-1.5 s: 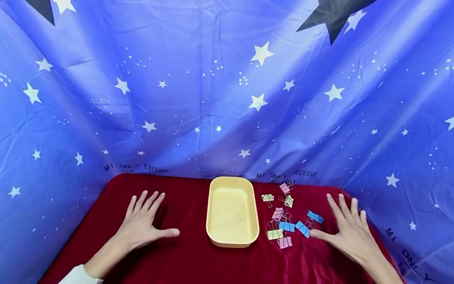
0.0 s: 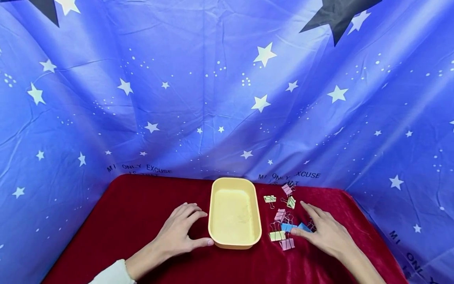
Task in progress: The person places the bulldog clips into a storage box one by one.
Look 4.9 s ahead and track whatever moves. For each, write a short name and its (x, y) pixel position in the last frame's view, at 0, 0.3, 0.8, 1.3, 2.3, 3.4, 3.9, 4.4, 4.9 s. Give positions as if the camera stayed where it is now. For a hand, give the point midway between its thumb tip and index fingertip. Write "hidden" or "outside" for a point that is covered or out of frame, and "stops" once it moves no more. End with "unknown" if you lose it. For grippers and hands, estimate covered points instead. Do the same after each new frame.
blue bulldog clip: (304, 228) (304, 228) (304, 228) (304, 228) (307, 230) (308, 230) (305, 221) (298, 214) (286, 207)
left hand: (215, 230) (218, 234) (220, 239) (221, 245) stops
right hand: (303, 217) (306, 218) (310, 219) (313, 218) (314, 222) (315, 221) (314, 214) (306, 206) (293, 200)

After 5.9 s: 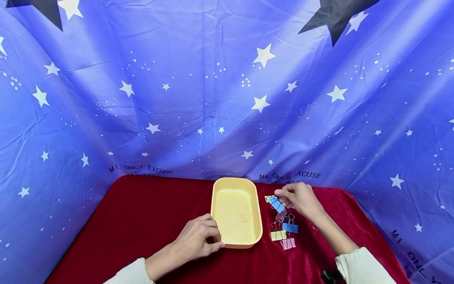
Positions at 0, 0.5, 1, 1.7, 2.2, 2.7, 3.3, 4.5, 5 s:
blue bulldog clip: (277, 204) (266, 201) (254, 196) (244, 192) (242, 191) (242, 196) (241, 200) stops
right hand: (283, 196) (270, 194) (258, 188) (247, 185) (245, 184) (247, 183) (257, 182) (279, 192) (280, 196)

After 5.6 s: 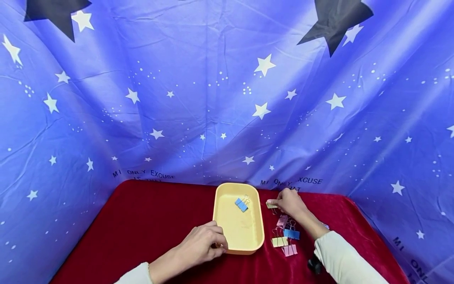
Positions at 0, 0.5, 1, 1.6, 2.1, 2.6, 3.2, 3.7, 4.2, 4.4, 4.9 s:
small pale yellow bulldog clip: (272, 204) (271, 205) (270, 204) (271, 204) (272, 197) (268, 192) (255, 191) (250, 196) (248, 204) (248, 205) (249, 208)
right hand: (279, 207) (280, 208) (279, 206) (281, 200) (282, 192) (277, 187) (263, 186) (257, 191) (253, 198) (253, 200) (253, 203)

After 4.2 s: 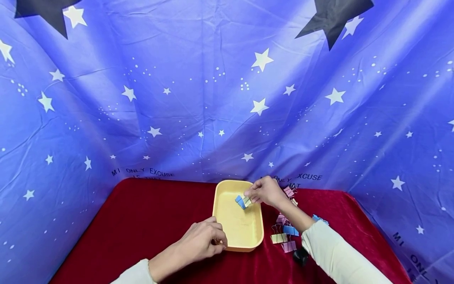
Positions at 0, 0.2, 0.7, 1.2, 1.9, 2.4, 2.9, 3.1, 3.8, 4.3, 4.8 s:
small pale yellow bulldog clip: (247, 201) (247, 203) (248, 205) (245, 211) stops
pale yellow bulldog clip: (279, 238) (279, 238) (279, 238) (279, 238) (279, 238) (279, 238) (279, 238) (279, 238) (275, 234) (272, 222) (268, 212)
right hand: (253, 195) (252, 197) (252, 200) (259, 197) (271, 206) (275, 219) (278, 228) (280, 231) (276, 226) (275, 213) (272, 203)

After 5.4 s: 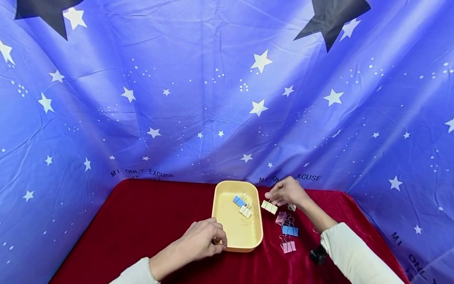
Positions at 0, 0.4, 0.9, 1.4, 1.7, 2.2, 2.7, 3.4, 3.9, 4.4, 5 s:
pale yellow bulldog clip: (269, 207) (268, 201) (259, 199) (251, 203) (248, 206) (246, 211) (242, 224) stops
right hand: (273, 197) (272, 191) (263, 190) (254, 192) (251, 195) (249, 201) (250, 203) (261, 200) (270, 202) (280, 210) (292, 213)

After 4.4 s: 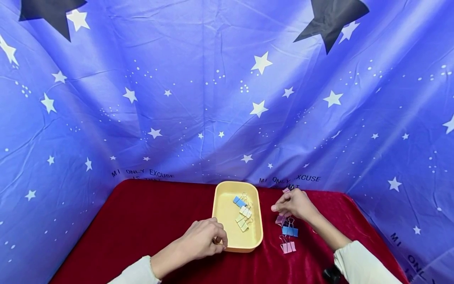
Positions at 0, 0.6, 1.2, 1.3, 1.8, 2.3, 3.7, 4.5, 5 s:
blue bulldog clip: (290, 231) (290, 231) (290, 231) (290, 231) (290, 231) (290, 233) (297, 221) (284, 207) (268, 205)
right hand: (279, 210) (292, 213) (295, 218) (295, 219) (295, 224) (291, 228) (300, 215) (286, 202) (270, 199)

